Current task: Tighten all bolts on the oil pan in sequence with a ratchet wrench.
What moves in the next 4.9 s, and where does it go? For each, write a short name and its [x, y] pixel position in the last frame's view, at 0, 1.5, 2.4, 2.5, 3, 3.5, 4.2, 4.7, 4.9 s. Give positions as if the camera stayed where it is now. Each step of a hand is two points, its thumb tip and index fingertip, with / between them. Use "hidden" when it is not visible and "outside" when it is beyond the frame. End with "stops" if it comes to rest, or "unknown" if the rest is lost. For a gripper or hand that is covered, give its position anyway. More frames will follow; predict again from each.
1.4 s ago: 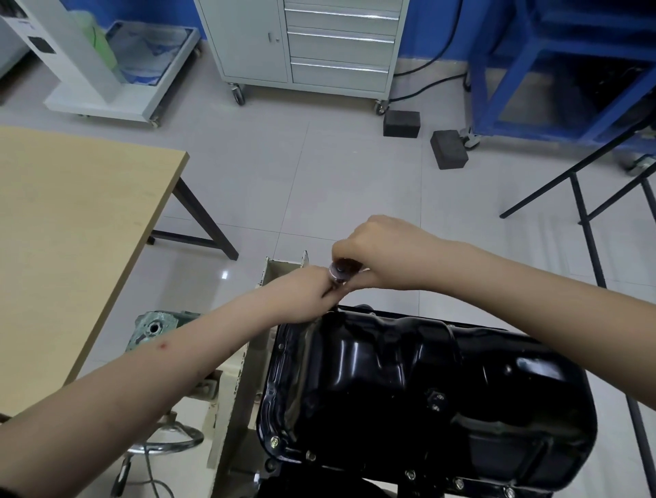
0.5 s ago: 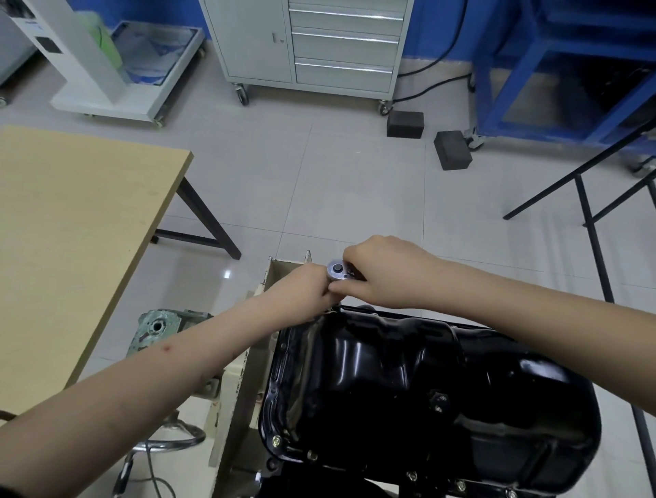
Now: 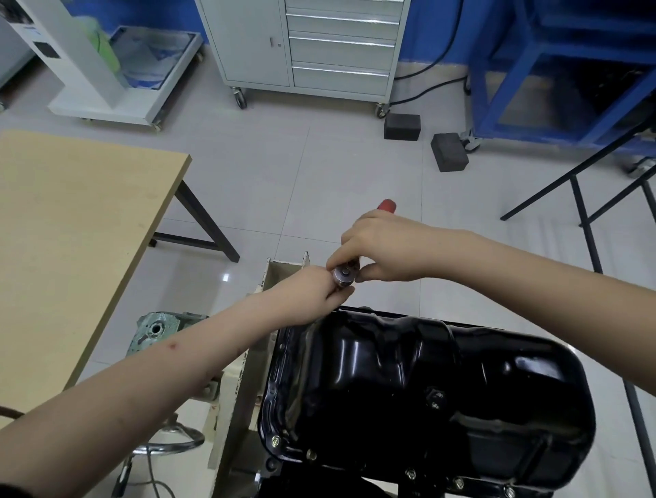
ratchet wrench with red handle: [350, 268] [382, 280] [379, 248] [376, 250] [367, 258] [344, 220] [422, 237] [419, 259] [413, 259]
left hand: [350, 284]/[336, 294] [383, 250]/[359, 279] [369, 240]/[362, 266] [363, 241]/[359, 268] [324, 264]/[341, 280] [345, 285]/[347, 282] [387, 299]/[384, 301] [369, 318]/[378, 312] [370, 317]/[373, 313]
right hand: [342, 273]/[317, 265] [367, 281]/[404, 291] [372, 252]/[379, 241] [368, 253]/[381, 238] [368, 260]/[390, 252] [348, 215]/[363, 203] [426, 234]/[441, 241] [423, 255]/[435, 258] [419, 256]/[416, 257]

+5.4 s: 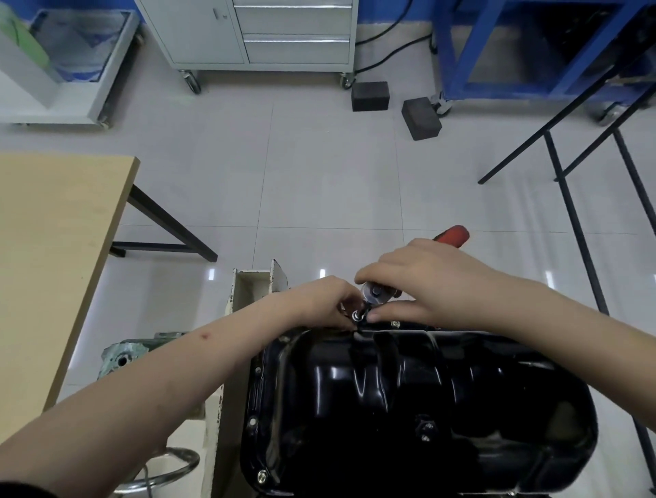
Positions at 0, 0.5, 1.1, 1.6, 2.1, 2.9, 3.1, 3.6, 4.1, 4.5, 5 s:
ratchet wrench with red handle: [381, 292] [381, 292] [393, 286] [367, 301] [370, 306] [371, 276] [373, 274] [377, 280] [397, 287] [402, 290] [392, 282]
left hand: [355, 322]/[354, 311] [355, 321]/[356, 315] [350, 325]/[355, 325] [349, 313]/[342, 315] [351, 317]/[342, 311] [356, 321]/[350, 315] [361, 319]/[343, 316] [359, 321]/[348, 316] [356, 321]/[340, 319] [358, 325]/[356, 323] [359, 323]/[355, 324]
right hand: [354, 309]/[340, 273] [356, 307]/[342, 282] [372, 301]/[345, 275] [340, 313]/[359, 289] [348, 313]/[336, 288] [345, 285]/[378, 289] [353, 284]/[373, 285] [357, 295]/[366, 282] [381, 307]/[375, 289] [386, 307]/[388, 288] [371, 297]/[384, 283]

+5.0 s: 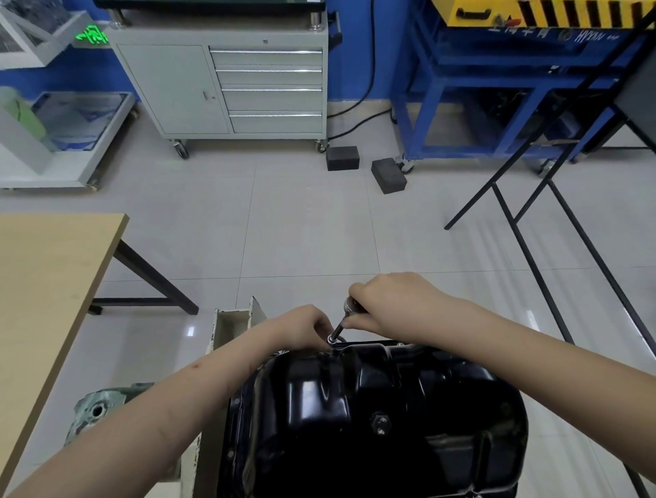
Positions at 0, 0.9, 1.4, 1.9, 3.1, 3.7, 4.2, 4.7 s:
ratchet wrench with red handle: [354, 306] hidden hidden [404, 298] [338, 304] [335, 304] [337, 296] [341, 299]

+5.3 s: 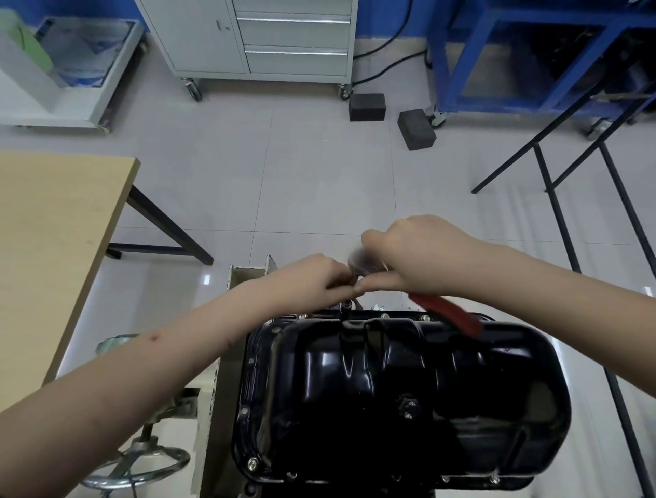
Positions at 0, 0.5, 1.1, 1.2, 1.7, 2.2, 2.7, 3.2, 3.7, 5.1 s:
ratchet wrench with red handle: [377, 269] [364, 274] [360, 278] [359, 282] [362, 273] [370, 275] [367, 278] [361, 283] [363, 278] [369, 277]
left hand: [362, 285]/[335, 296] [358, 292]/[341, 295] [355, 291]/[344, 295] [360, 294]/[348, 299] [361, 290]/[346, 299] [364, 290]/[349, 297] [363, 291]/[351, 297] [362, 291]/[350, 298] [366, 291]/[350, 304] [362, 289]/[348, 291]
right hand: [346, 284]/[370, 253] [340, 294]/[366, 269] [334, 293]/[360, 268] [341, 289]/[347, 275] [343, 282]/[346, 262] [350, 280]/[348, 263] [348, 284]/[347, 270] [345, 282]/[337, 267] [348, 277]/[340, 267] [347, 285]/[359, 261]

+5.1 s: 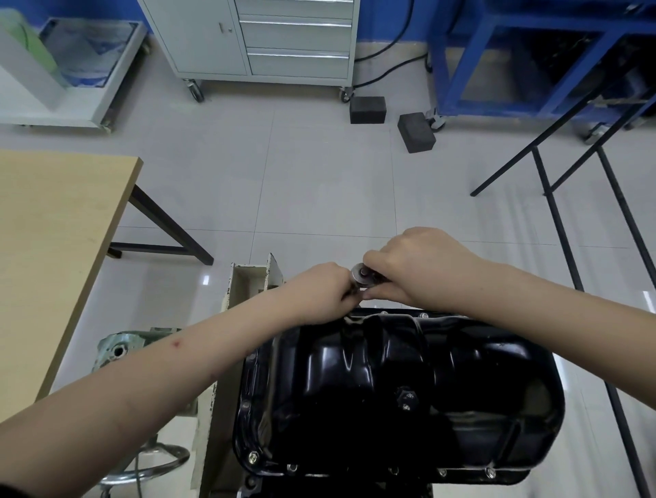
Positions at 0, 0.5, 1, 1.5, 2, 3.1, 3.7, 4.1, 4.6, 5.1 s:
ratchet wrench with red handle: [369, 274] [360, 268] [361, 267] [360, 287] [366, 258] [366, 262] [362, 261] [372, 249] [365, 250] [364, 260]
left hand: [362, 286]/[348, 289] [355, 286]/[341, 295] [336, 305]/[346, 315] [348, 300]/[344, 311] [354, 288]/[338, 294] [360, 283]/[342, 292] [359, 286]/[352, 291] [357, 274]/[335, 283] [357, 274]/[333, 284] [369, 279]/[346, 282]
right hand: [348, 281]/[360, 258] [340, 274]/[357, 256] [347, 266]/[333, 254] [341, 300]/[345, 283] [357, 273]/[353, 260] [357, 263]/[350, 256] [356, 271]/[336, 259] [354, 261]/[352, 247] [349, 262]/[365, 246] [346, 274]/[367, 256]

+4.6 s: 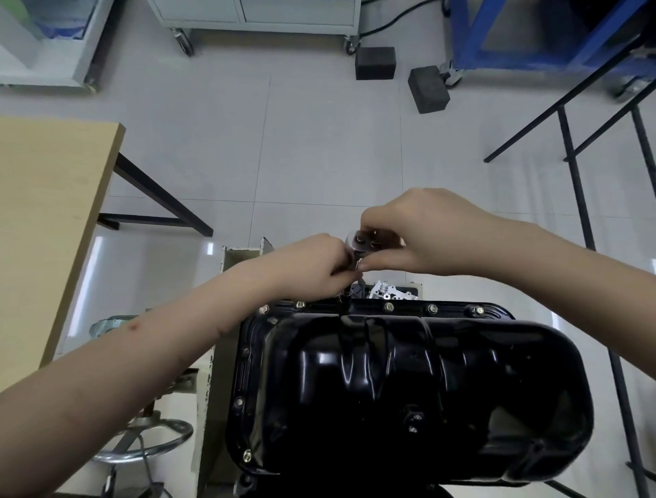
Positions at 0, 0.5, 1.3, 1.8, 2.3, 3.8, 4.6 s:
ratchet wrench with red handle: [369, 242] [369, 254] [365, 274] [365, 261] [369, 276] [452, 236] [455, 248]
left hand: [360, 267]/[332, 281] [373, 274]/[347, 276] [361, 290]/[350, 303] [368, 285]/[362, 294] [364, 305]/[351, 311] [396, 299]/[407, 296] [394, 305]/[396, 299]
right hand: [350, 259]/[369, 238] [346, 273]/[372, 250] [341, 285]/[373, 279] [339, 284]/[370, 266] [344, 294]/[364, 270] [433, 240]/[459, 249] [436, 272]/[442, 266]

